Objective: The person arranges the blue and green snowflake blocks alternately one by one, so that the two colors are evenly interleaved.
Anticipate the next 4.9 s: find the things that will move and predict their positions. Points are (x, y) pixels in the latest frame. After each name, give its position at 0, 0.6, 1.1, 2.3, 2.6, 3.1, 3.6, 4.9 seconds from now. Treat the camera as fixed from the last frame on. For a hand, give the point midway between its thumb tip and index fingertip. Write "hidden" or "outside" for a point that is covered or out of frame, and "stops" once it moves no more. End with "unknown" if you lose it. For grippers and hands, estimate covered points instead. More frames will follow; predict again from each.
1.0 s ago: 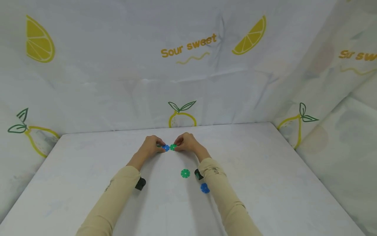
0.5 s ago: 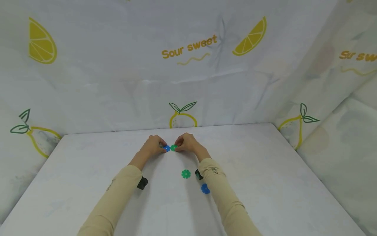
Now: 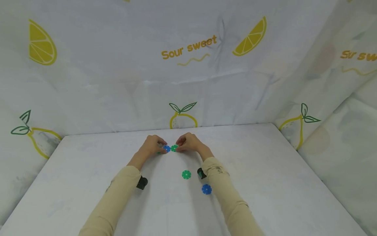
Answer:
blue snowflake block: (207, 189) (207, 189) (207, 189) (207, 190) (207, 191) (209, 185) (207, 170) (194, 150)
left hand: (171, 149) (178, 148) stops
right hand: (181, 147) (197, 152) (216, 167) (213, 191) (212, 193) (214, 187) (214, 172) (199, 151)

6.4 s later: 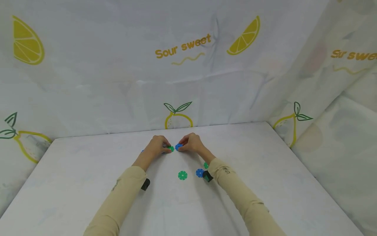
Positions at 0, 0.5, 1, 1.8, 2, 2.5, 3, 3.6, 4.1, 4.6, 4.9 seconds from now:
left hand: (175, 149) (175, 149) (175, 149) (175, 150) (175, 150) (175, 149) (175, 149) (180, 148) stops
right hand: (183, 147) (184, 147) (183, 148) (183, 148) (183, 148) (182, 148) (183, 147) (191, 146) (208, 160) (214, 162) (201, 168)

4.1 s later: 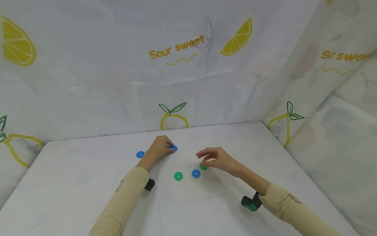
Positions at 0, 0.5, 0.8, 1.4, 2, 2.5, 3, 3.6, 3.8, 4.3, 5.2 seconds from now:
green snowflake block: (178, 176) (178, 176) (178, 176) (178, 181) (183, 193) (184, 192) (184, 194) (190, 183) (192, 177) (197, 160) (193, 147)
right hand: (203, 160) (210, 162) (197, 168) (180, 178) (186, 189) (189, 194) (189, 195) (194, 185) (196, 178) (202, 160) (198, 148)

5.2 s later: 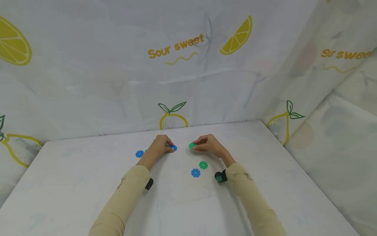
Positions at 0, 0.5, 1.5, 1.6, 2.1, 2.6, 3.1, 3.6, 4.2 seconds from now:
green snowflake block: (193, 146) (186, 145) (181, 146) stops
right hand: (198, 147) (192, 146) (185, 146) (185, 147) (187, 146) (186, 147) (186, 147) (186, 147) (189, 144)

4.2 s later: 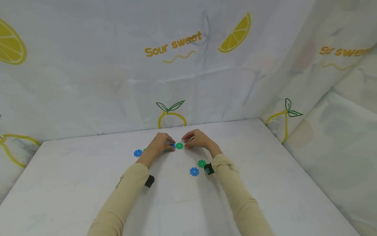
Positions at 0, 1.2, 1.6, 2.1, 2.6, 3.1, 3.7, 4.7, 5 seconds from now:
blue snowflake block: (194, 172) (194, 172) (194, 172) (194, 172) (195, 172) (194, 171) (199, 189) stops
right hand: (188, 143) (208, 157) (205, 168) (195, 171) (198, 170) (193, 170) (198, 181) (205, 189) (204, 189)

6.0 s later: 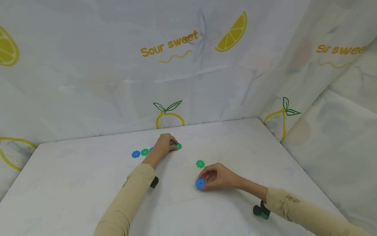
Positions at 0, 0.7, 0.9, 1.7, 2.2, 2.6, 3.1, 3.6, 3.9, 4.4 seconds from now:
blue snowflake block: (200, 184) (202, 183) (201, 183) (204, 171) (207, 156) (200, 150) (193, 141) (189, 142) (188, 144) (187, 145)
right hand: (206, 185) (207, 185) (206, 184) (210, 172) (213, 157) (206, 151) (197, 142) (195, 143) stops

